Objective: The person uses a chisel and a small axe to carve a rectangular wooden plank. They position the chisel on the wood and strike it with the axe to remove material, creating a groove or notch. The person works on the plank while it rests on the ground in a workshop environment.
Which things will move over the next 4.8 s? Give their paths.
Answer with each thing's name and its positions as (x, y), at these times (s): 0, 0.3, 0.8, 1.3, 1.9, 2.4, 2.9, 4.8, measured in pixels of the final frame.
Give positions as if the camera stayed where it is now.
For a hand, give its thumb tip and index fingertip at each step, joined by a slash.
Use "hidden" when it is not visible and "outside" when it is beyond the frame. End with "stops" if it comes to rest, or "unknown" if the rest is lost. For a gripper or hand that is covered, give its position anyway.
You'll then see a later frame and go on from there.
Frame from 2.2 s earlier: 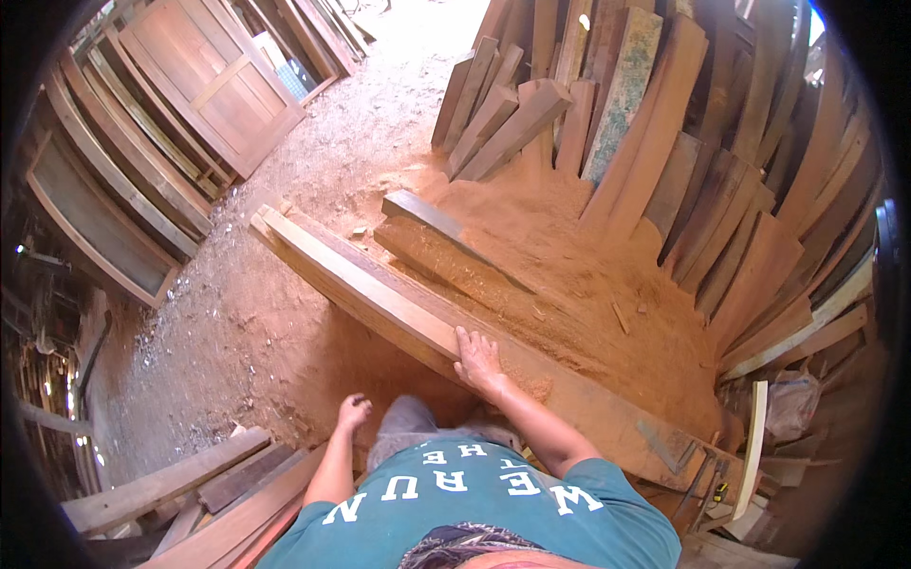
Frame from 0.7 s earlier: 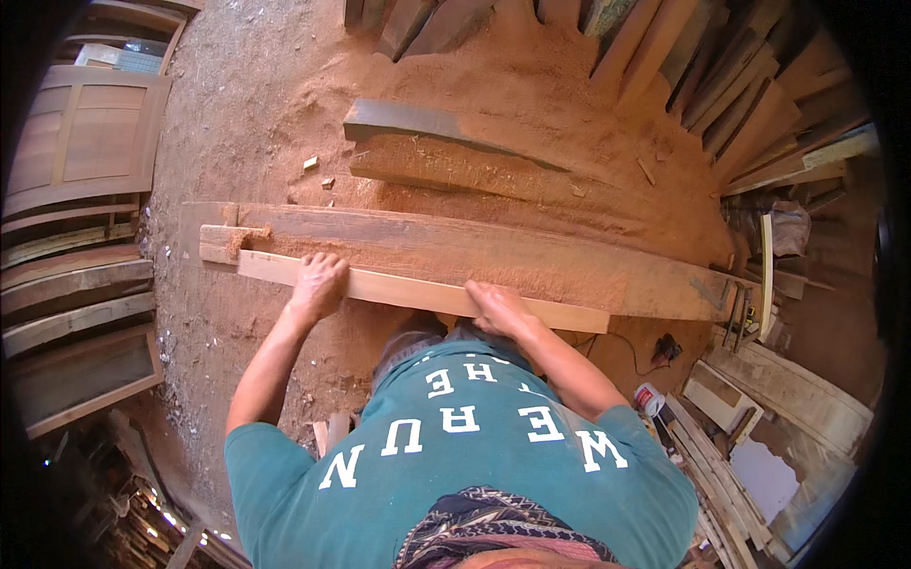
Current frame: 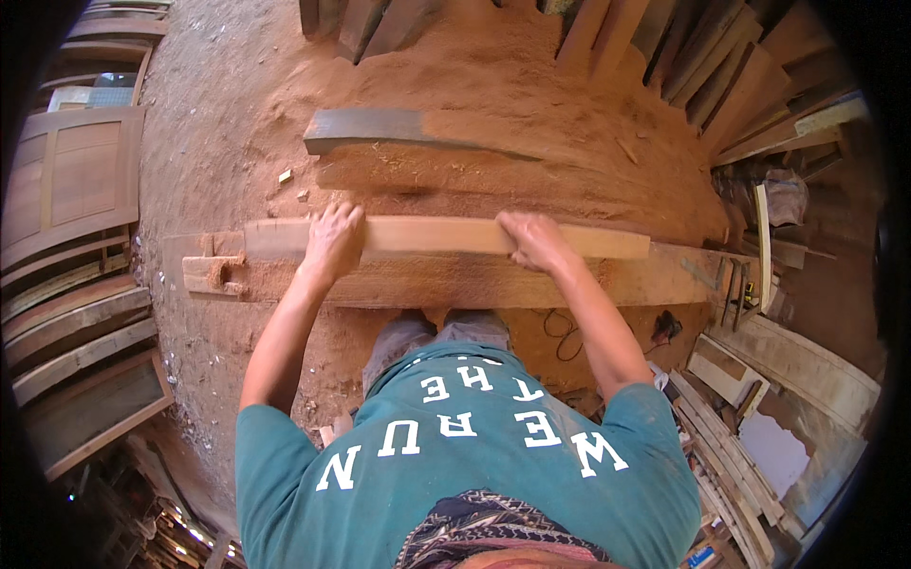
rectangular wooden plank: (441, 236) (453, 305) (472, 239) (466, 272) (445, 272) (387, 273) (419, 258) (419, 258)
left hand: (352, 239)/(358, 220) (380, 309)/(375, 294) (385, 250)/(390, 233) (402, 314)/(409, 272) (412, 286)/(431, 251) (337, 288)/(353, 252) (381, 358)/(380, 343) (584, 356)/(579, 345)
right hand: (514, 251)/(506, 227) (516, 312)/(509, 292) (535, 247)/(523, 230) (515, 301)/(505, 263) (522, 299)/(502, 250) (444, 300)/(426, 250) (483, 342)/(497, 312) (616, 402)/(612, 401)

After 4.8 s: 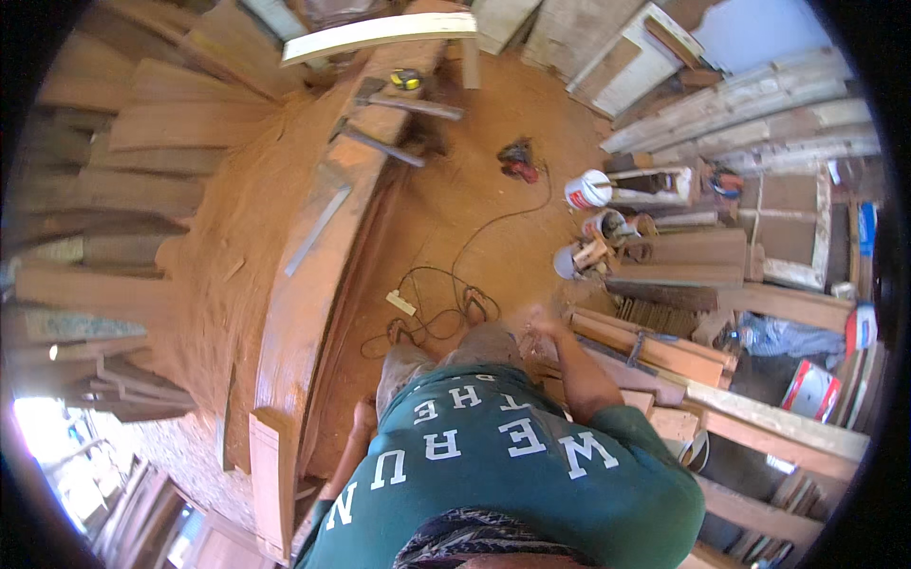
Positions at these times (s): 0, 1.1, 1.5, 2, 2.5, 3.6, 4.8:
wooden marking gauge: (591, 255) (566, 257) (560, 224) (280, 278) (239, 454) (242, 448) (280, 456)
left hand: (385, 403)/(381, 395) (386, 394)/(381, 384) (425, 423)/(420, 416) (415, 454)/(412, 451) (321, 451)/(329, 442) (294, 454)/(303, 478) (280, 483)/(290, 484)
right hand: (525, 321)/(523, 325) (551, 267)/(554, 266) (564, 240)/(567, 232) (310, 291)/(276, 277) (254, 432)/(240, 433) (254, 436)/(242, 435) (292, 463)/(278, 450)

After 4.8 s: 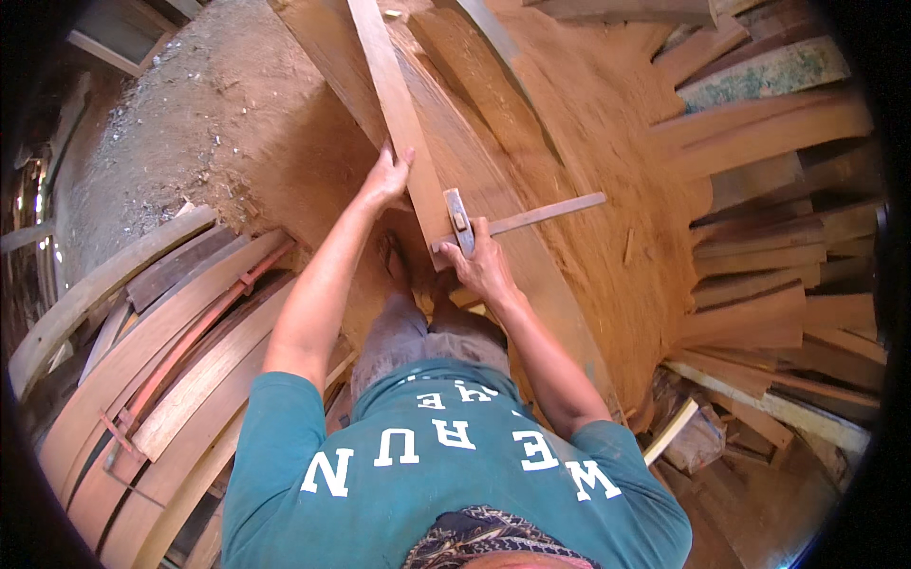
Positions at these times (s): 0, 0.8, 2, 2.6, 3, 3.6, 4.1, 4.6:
rectangular wooden plank: (399, 111) (397, 78) (378, 30) (386, 59) (393, 110) (393, 118) (397, 113) (382, 123)
wooden marking gauge: (463, 225) (438, 50) outside (524, 118) (535, 229) (453, 251) (454, 243) (525, 262)
left hand: (415, 148)/(396, 135) (382, 43)/(355, 38) (389, 44)/(359, 25) (388, 43)/(363, 22) (398, 63)/(346, 49) (414, 95)/(360, 67) (414, 93)/(360, 63) (388, 103)/(342, 79)
right hand: (445, 247)/(471, 230) (394, 20)/(418, 18) outside (480, 52)/(496, 63) (520, 204)/(539, 195) (440, 261)/(471, 239) (439, 256)/(470, 236) (510, 265)/(533, 263)

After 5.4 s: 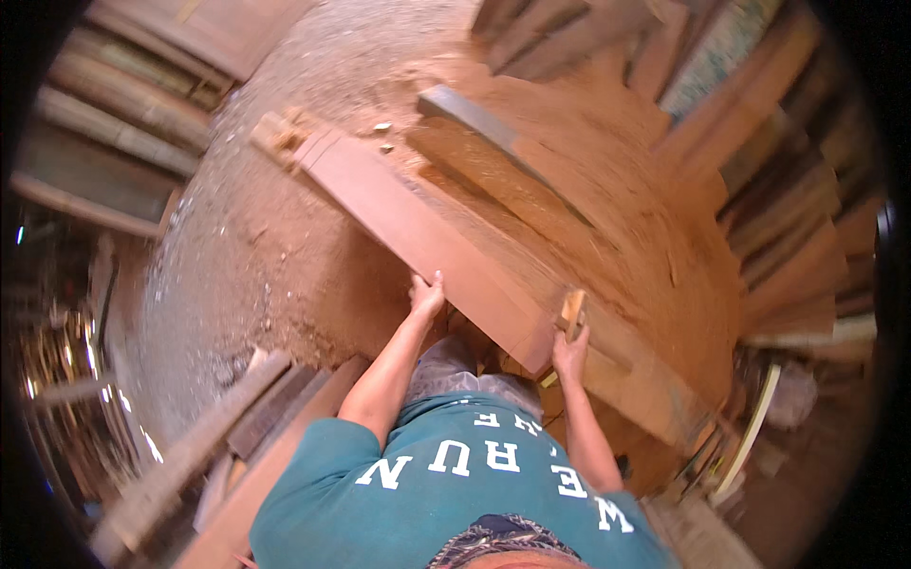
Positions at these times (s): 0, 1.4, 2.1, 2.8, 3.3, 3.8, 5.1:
rectangular wooden plank: (430, 245) (429, 234) (430, 246) (459, 269) (470, 252) (482, 255) (471, 294)
wooden marking gauge: (574, 316) (670, 234) stops
left hand: (436, 272)/(412, 266) (427, 351)/(421, 341) (388, 248)/(432, 217) (403, 261)/(456, 239) (417, 236)/(453, 220) (417, 242)/(449, 219) (481, 377)/(509, 367)
right hand: (558, 330)/(575, 316) (561, 412)/(575, 400) (513, 363)/(535, 350) (561, 368)/(572, 352) (572, 348)/(587, 333) (569, 350)/(584, 334) (479, 457)/(484, 453)

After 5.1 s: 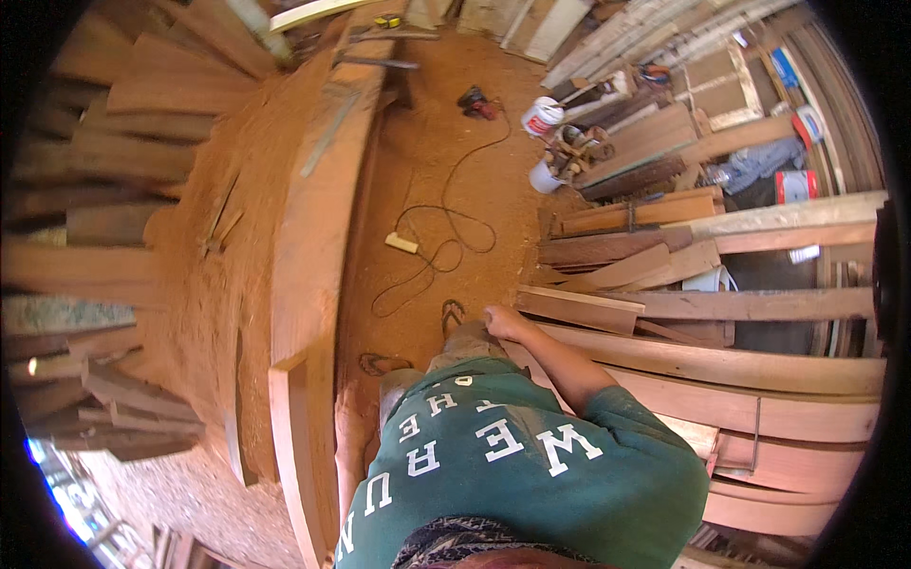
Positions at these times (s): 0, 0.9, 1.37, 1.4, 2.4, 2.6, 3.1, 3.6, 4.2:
wide-blade chisel: hidden hidden hidden hidden (584, 177) (596, 165) (498, 116) (451, 141) (476, 141)
left hand: (371, 405)/(353, 381) (403, 224)/(392, 207) (416, 213)/(408, 207) (425, 209)/(417, 204) (465, 166)/(460, 168) (509, 157)/(503, 162) (502, 123)/(501, 124) (458, 147)/(455, 149) (483, 147)/(481, 148)
right hand: (486, 321)/(483, 313) (527, 244)/(527, 245) (547, 184)/(546, 187) (552, 183)/(550, 186) (585, 177)/(591, 178) (599, 171)/(604, 174) (546, 152)/(535, 153) (542, 168)/(537, 169) (545, 171)/(539, 173)

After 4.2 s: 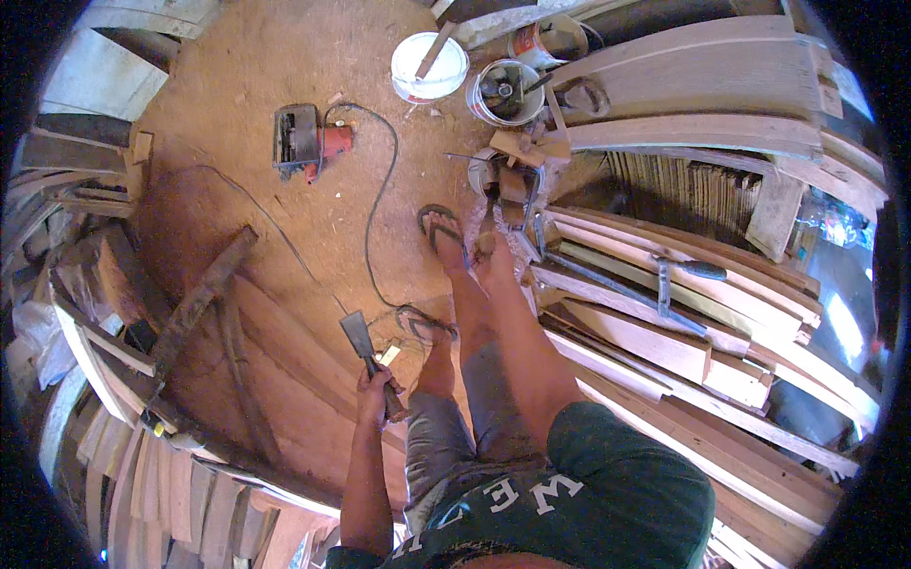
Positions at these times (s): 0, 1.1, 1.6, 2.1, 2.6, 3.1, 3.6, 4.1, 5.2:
wide-blade chisel: (372, 363) (382, 371) (386, 374) (385, 371) (391, 375) (382, 373) (341, 436) (370, 563) (390, 559)
narrow chisel with dark handle: (488, 220) (502, 198) (506, 184) (504, 187) (506, 176) (520, 210) (405, 355) (405, 509) (352, 560)
left hand: (386, 371)/(385, 370) (396, 379)/(394, 378) (400, 385)/(397, 384) (402, 383)/(398, 382) (407, 386)/(404, 386) (401, 383)/(399, 383) (369, 428)/(359, 432) (386, 563)/(383, 558) (395, 558)/(390, 559)
right hand: (496, 228)/(487, 234) (489, 217)/(508, 206) (500, 189)/(516, 186) (504, 196)/(510, 197) (512, 179)/(512, 181) (523, 227)/(519, 238) (470, 417)/(456, 385) (456, 516)/(425, 506) (362, 560)/(352, 563)

